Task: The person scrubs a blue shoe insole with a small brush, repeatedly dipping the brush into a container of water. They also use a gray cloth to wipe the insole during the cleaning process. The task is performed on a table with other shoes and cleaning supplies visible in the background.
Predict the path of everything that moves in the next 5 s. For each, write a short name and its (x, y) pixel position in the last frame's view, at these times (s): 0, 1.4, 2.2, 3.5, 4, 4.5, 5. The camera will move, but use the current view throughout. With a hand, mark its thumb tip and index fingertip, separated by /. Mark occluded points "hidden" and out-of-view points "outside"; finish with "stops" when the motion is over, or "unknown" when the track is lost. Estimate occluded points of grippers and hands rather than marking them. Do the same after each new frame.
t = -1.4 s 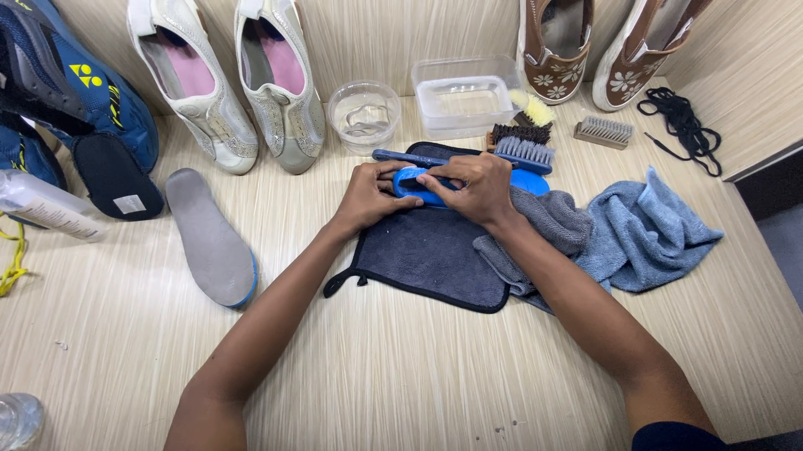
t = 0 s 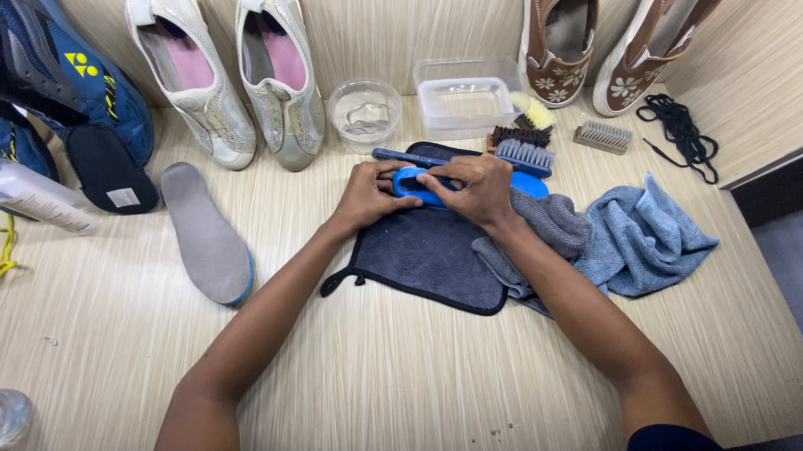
small black brush: (429, 183) (429, 177) (427, 182) (433, 173) (431, 174) (475, 93) (463, 92)
right hand: (422, 174)/(427, 176) (426, 169)/(431, 171) (422, 175)/(426, 174) (424, 165)/(430, 168) (422, 167)/(428, 166) (484, 103)/(477, 80) (474, 97)/(467, 83)

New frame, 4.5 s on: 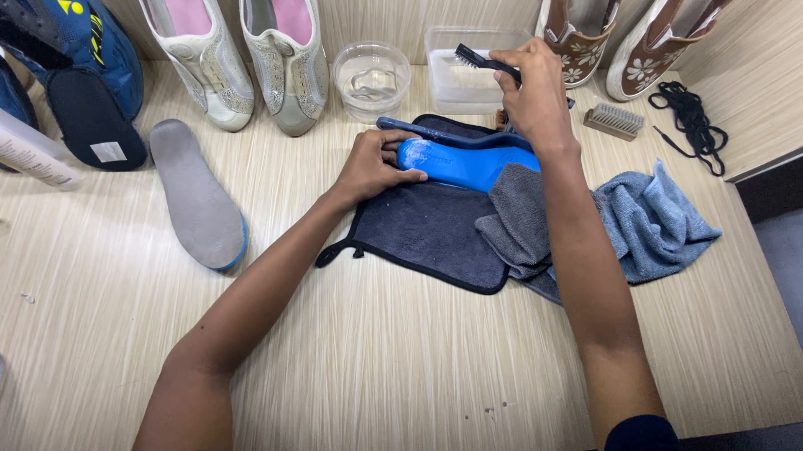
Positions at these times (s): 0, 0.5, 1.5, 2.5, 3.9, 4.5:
small black brush: (489, 64) (476, 64) (445, 168) (433, 149) (444, 170) (447, 158)
right hand: (498, 74)/(492, 49) (487, 70)/(480, 54) (433, 154)/(451, 165) (432, 137)/(446, 147) (426, 154)/(439, 163) (433, 142)/(447, 156)

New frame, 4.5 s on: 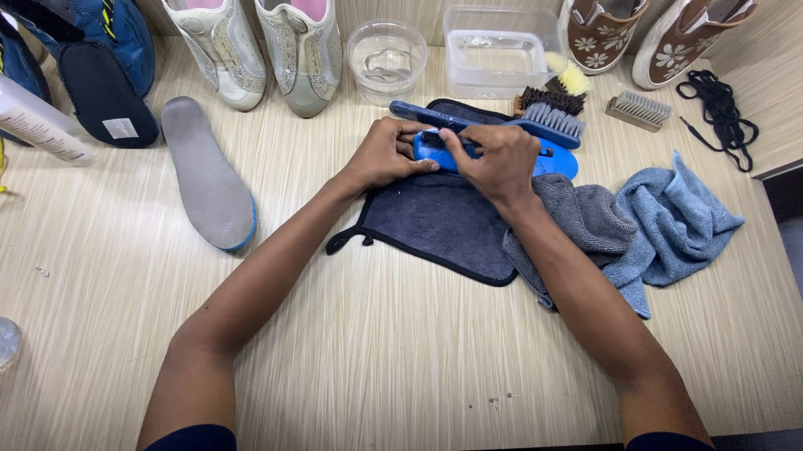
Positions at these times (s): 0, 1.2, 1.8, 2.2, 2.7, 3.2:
small black brush: (459, 143) (452, 160) (453, 136) (446, 149) stops
right hand: (446, 126)/(460, 141) (433, 145)/(454, 162) (447, 105)/(471, 141) (432, 118)/(457, 150) (441, 124)/(451, 150) (446, 123)/(457, 151)

